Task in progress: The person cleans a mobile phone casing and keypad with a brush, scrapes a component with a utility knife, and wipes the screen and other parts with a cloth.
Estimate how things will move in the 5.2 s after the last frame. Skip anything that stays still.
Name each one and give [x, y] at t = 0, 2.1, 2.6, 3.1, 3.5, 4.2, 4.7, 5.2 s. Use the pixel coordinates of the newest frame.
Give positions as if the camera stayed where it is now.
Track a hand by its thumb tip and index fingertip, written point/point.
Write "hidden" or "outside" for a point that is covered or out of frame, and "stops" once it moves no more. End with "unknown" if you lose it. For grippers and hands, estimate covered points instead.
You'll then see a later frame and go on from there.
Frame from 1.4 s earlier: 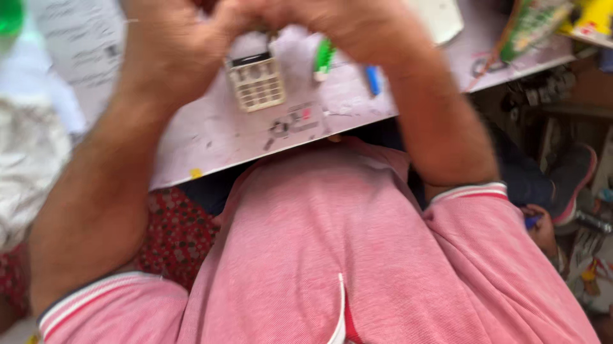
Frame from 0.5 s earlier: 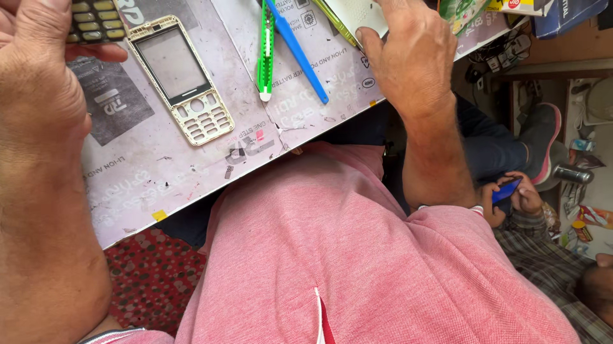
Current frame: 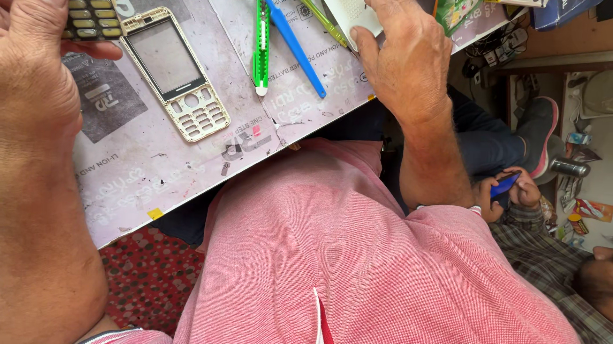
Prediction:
black and gold phone keypad: [93, 18] hidden hidden hidden hidden hidden [174, 37] [182, 64]
blue toothbrush: [294, 44] [294, 44] [294, 44] [294, 44] [294, 44] [236, 12] [249, 13] [258, 8]
white phone front casing: [174, 75] [174, 75] [93, 79] outside outside outside stops
white phone back cover: [352, 15] [217, 58] [120, 56] [44, 37] [11, 31] [17, 54] stops
green utility knife: [261, 48] [261, 48] [261, 48] [261, 48] [261, 48] [246, 40] [256, 14] [270, 33]
right hand: [357, 34]/outside [249, 83]/[257, 35] [163, 72]/[161, 16] [98, 57]/[91, 0] [85, 24]/outside [229, 31]/outside [249, 31]/[251, 9] [298, 31]/[298, 20]

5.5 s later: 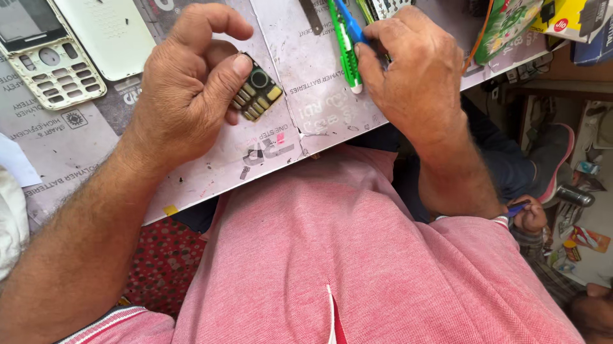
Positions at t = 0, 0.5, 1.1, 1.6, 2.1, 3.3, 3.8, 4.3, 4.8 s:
black and gold phone keypad: [253, 88] [249, 75] [259, 92] [265, 97] [270, 99] [268, 100] [266, 101] [263, 98] [261, 97]
blue toothbrush: [352, 27] [326, 60] [318, 76] [285, 71] [324, 54] [301, 97] [317, 104] [290, 102] [314, 82]
left hand: [245, 65]/[245, 39] [250, 91]/[251, 38] [249, 106]/[250, 47] [256, 97]/[267, 80] [260, 107]/[257, 64] [250, 97]/[256, 71] [248, 101]/[254, 76] [248, 98]/[252, 73] [247, 102]/[250, 73]
right hand: [365, 49]/[372, 38] [361, 82]/[357, 66] [347, 87]/[336, 72] [294, 102]/[295, 62] [289, 86]/[287, 70] [337, 107]/[307, 87] [335, 112]/[311, 93] [335, 117]/[308, 98] [340, 98]/[313, 83]

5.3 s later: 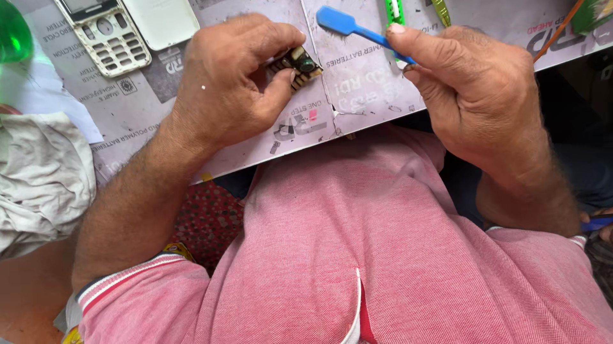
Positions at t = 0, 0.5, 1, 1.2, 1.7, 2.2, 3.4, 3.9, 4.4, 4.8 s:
black and gold phone keypad: [298, 67] [287, 66] [290, 77] [290, 82] [275, 79] [280, 52] [285, 39] [278, 44] [283, 84] [296, 82]
blue toothbrush: [377, 39] [359, 53] [348, 42] [339, 49] [339, 59] [362, 20] outside [355, 19] [348, 48] [352, 40]
left hand: [285, 68]/[293, 40] [290, 109]/[284, 67] [285, 110]/[282, 85] [277, 110]/[283, 90] [283, 101]/[296, 75] [278, 83]/[299, 49] [291, 84]/[304, 47] [295, 92]/[303, 51] [287, 117]/[290, 90] [314, 138]/[304, 90]
right hand: [414, 75]/[410, 46] [411, 63]/[383, 52] [392, 43]/[363, 37] [377, 41]/[341, 39] [400, 38]/[344, 23] [421, 26]/[372, 6] outside [415, 8]/[369, 1] [401, 44]/[371, 38] [406, 48]/[379, 44]

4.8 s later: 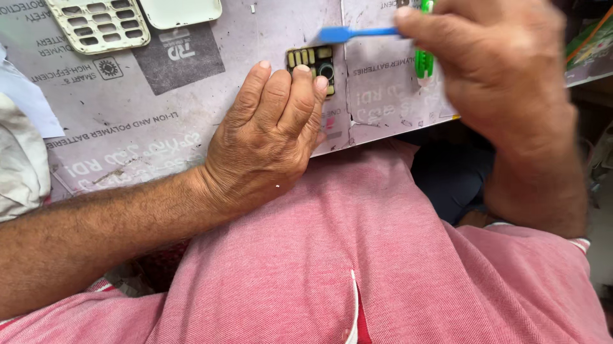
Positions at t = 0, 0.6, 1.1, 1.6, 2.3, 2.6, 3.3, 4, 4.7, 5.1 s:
blue toothbrush: [383, 32] [351, 42] [352, 43] [366, 42] [380, 51] [376, 61] [375, 66] [373, 64] [390, 50] [367, 66]
left hand: [320, 132]/[322, 78] [326, 152]/[322, 81] [325, 151]/[321, 81] [329, 153]/[324, 85] [327, 154]/[324, 83] [331, 154]/[323, 84] [326, 157]/[320, 85] [323, 152]/[312, 82] [297, 92]/[302, 69] [292, 85]/[304, 42]
right hand: [435, 48]/[413, 40] [408, 44]/[373, 31] [419, 43]/[387, 40] [413, 41]/[377, 34] [445, 55]/[407, 46] [432, 60]/[402, 57] [430, 72]/[399, 63] [426, 66]/[400, 55] [425, 67]/[411, 52] [412, 73]/[394, 61]

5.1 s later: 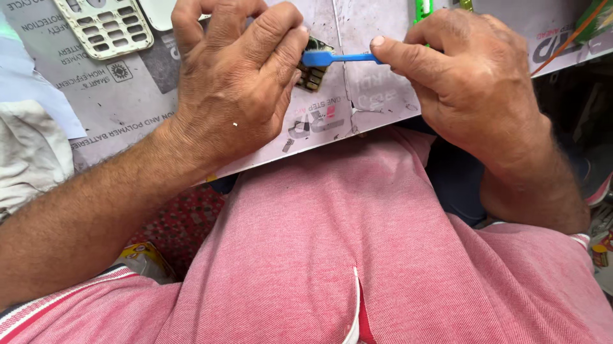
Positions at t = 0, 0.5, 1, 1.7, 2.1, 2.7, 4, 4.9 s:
black and gold phone keypad: [312, 67] [309, 67] [291, 65] [284, 69] [284, 65] [290, 68] [301, 13] [297, 31]
blue toothbrush: [364, 57] [354, 61] [374, 43] [366, 67] [360, 70] [353, 42] outside [375, 41]
left hand: [287, 80]/[297, 36] [280, 73]/[297, 44] [282, 86]/[275, 50] [274, 95]/[278, 52] [270, 96]/[283, 31] [270, 92]/[280, 48] [297, 54]/outside [282, 54]/[282, 15]
right hand: [412, 62]/[391, 51] [414, 58]/[381, 46] [416, 65]/[399, 48] [395, 80]/[387, 59] [394, 81]/[387, 59] [359, 63]/[363, 24] [326, 50]/[349, 34] [396, 61]/[403, 33]

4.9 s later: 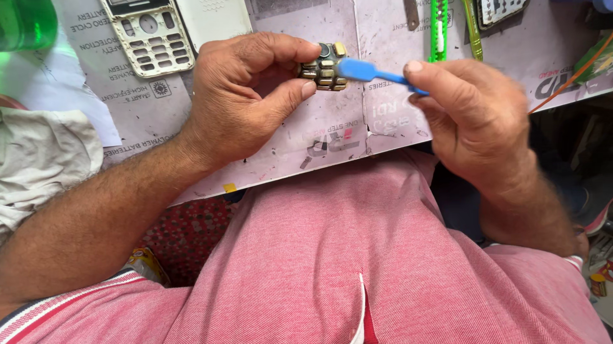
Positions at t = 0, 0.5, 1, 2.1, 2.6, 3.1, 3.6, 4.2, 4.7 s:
black and gold phone keypad: [324, 67] [325, 67] [326, 62] [319, 50] [317, 60] [318, 66] [308, 45] [309, 62] [296, 60]
blue toothbrush: [393, 77] [371, 79] [361, 82] [392, 54] [386, 39] [385, 81] [354, 68] [370, 35] [363, 79]
left hand: [308, 86]/[312, 54] [307, 82]/[315, 60] [304, 77]/[311, 62] [310, 83]/[305, 56] [314, 89]/[312, 63] [311, 90]/[309, 71] [308, 77]/[298, 58] [317, 96]/[319, 59] [306, 79]/[307, 52]
right hand: [411, 95]/[418, 73] [398, 78]/[373, 68] [399, 82]/[379, 73] [404, 77]/[417, 48] [338, 66]/[352, 28] [401, 80]/[390, 63] [399, 74]/[379, 61] [332, 64]/[343, 31] [378, 85]/[382, 53]

